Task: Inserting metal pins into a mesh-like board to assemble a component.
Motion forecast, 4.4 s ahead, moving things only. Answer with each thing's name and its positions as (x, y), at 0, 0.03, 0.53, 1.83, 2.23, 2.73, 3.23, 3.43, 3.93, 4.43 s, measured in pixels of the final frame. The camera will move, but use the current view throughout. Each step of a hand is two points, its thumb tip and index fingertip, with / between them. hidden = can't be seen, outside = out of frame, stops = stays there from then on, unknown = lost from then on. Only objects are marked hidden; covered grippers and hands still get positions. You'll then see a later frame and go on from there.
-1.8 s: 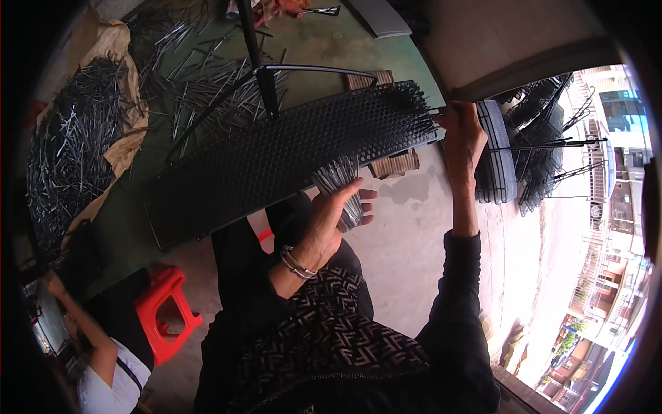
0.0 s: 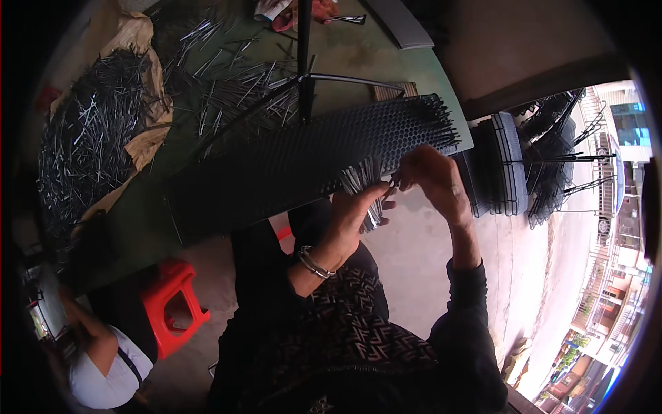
few metal pins: (395, 179) (397, 179) (430, 102) hidden hidden hidden hidden hidden hidden hidden
few metal pins: hidden hidden hidden hidden hidden hidden hidden hidden (390, 181) (452, 126)
left hand: (388, 185)/(389, 181) (385, 182)/(387, 179) (374, 184)/(380, 186) (379, 179)/(383, 176) (383, 183)/(383, 179) (379, 185)/(384, 184) (380, 186)/(382, 188) (380, 182)/(382, 184) (387, 191)/(390, 187) (383, 189)/(384, 187)
right hand: (412, 165)/(409, 164) (416, 160)/(413, 159) (440, 94)/(438, 93) (386, 163)/(381, 157) (396, 167)/(387, 162) (453, 103)/(448, 100) (438, 100)/(440, 94) (431, 101)/(433, 94) (392, 168)/(390, 169) (466, 118)/(463, 114)

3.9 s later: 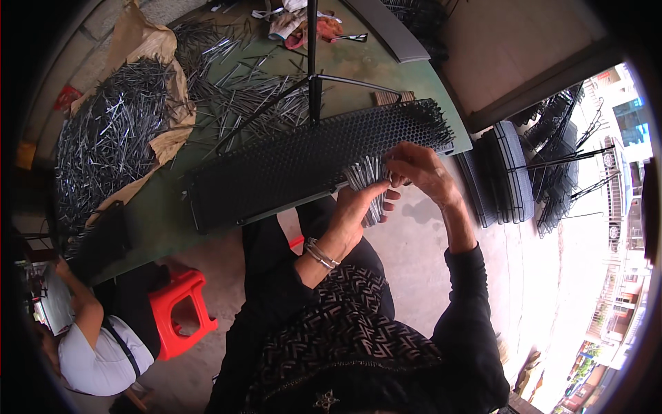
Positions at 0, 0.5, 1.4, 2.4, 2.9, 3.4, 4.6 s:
few metal pins: (390, 174) (445, 123) (439, 112) hidden hidden hidden hidden
right hand: (391, 161)/(390, 164) (456, 115)/(454, 112) (448, 107)/(448, 104) (437, 112)/(436, 107) (432, 119)/(441, 110) (399, 163)/(394, 163) (405, 176)/(403, 176)

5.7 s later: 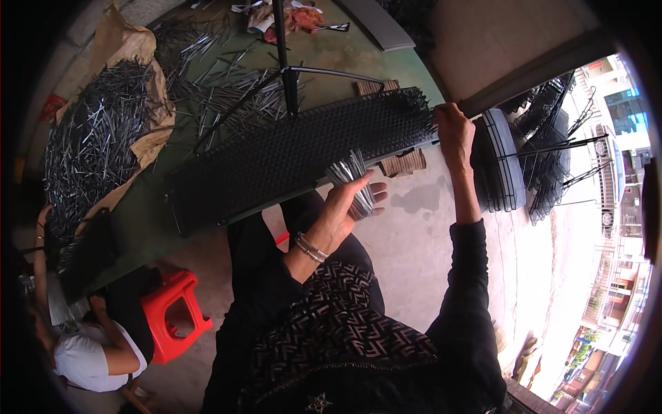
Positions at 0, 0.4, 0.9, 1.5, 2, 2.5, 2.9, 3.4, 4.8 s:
right hand: (441, 109)/(440, 111) (432, 109)/(430, 104) (379, 152)/(375, 151) (419, 99)/(416, 98) (415, 88)/(416, 87) (396, 93)/(397, 88) (371, 151)/(374, 154) (374, 153)/(371, 153) (416, 93)/(414, 90)

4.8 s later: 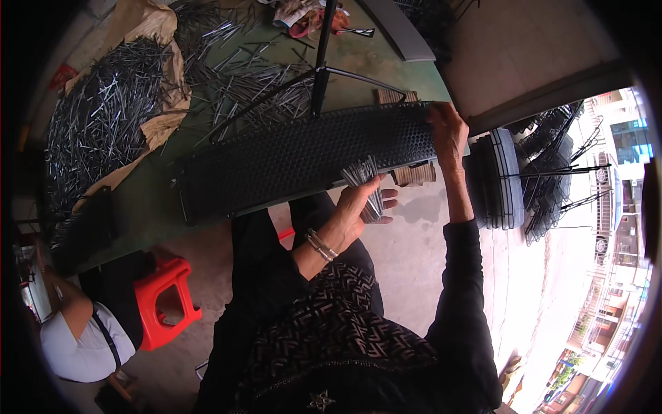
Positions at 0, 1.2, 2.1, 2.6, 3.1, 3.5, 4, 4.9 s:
right hand: (436, 108)/(434, 104) (394, 162)/(392, 162) (463, 121)/(462, 119) (456, 119)/(457, 119) (456, 120)/(457, 119) (454, 121)/(454, 120) (453, 115)/(453, 118) (443, 119)/(444, 117)

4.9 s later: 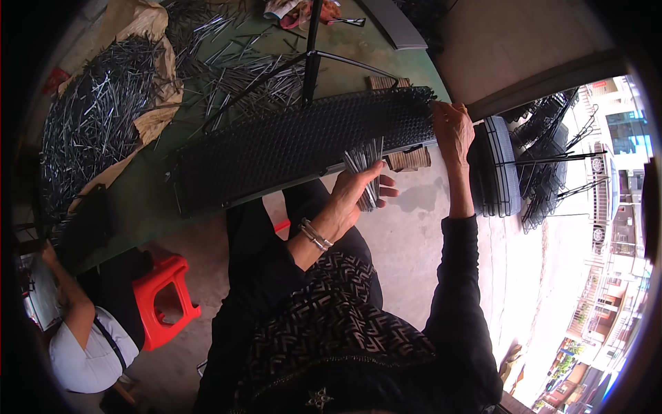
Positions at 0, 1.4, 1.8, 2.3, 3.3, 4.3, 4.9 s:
left hand: (382, 161)/(385, 166) (377, 166)/(382, 169) (384, 168)/(388, 171) (389, 169)/(390, 171) (367, 162)/(371, 165) (380, 165)/(380, 170) (377, 163)/(378, 166)
right hand: (436, 104)/(437, 102) (459, 120)/(457, 119) (451, 118)/(450, 117) (444, 120)/(444, 116) (467, 124)/(465, 122) (394, 141)/(386, 142) (389, 143)/(386, 149)

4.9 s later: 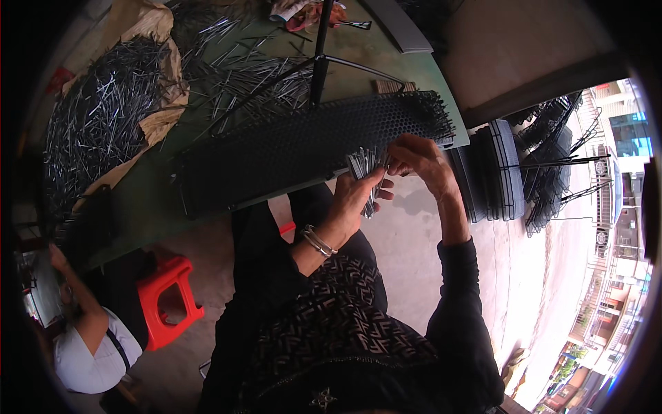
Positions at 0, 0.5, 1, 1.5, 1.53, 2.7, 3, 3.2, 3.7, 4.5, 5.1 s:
few metal pins: hidden hidden (387, 165) (421, 105) (426, 103) hidden hidden hidden hidden hidden hidden
right hand: (396, 148)/(392, 154) (396, 145)/(391, 151) (395, 148)/(392, 151) (438, 97)/(433, 96) (438, 95)/(434, 94) (431, 87)/(429, 84) (424, 90)/(422, 87) (419, 92)/(419, 87) (417, 97)/(416, 94) (396, 145)/(389, 149) (397, 143)/(390, 148)

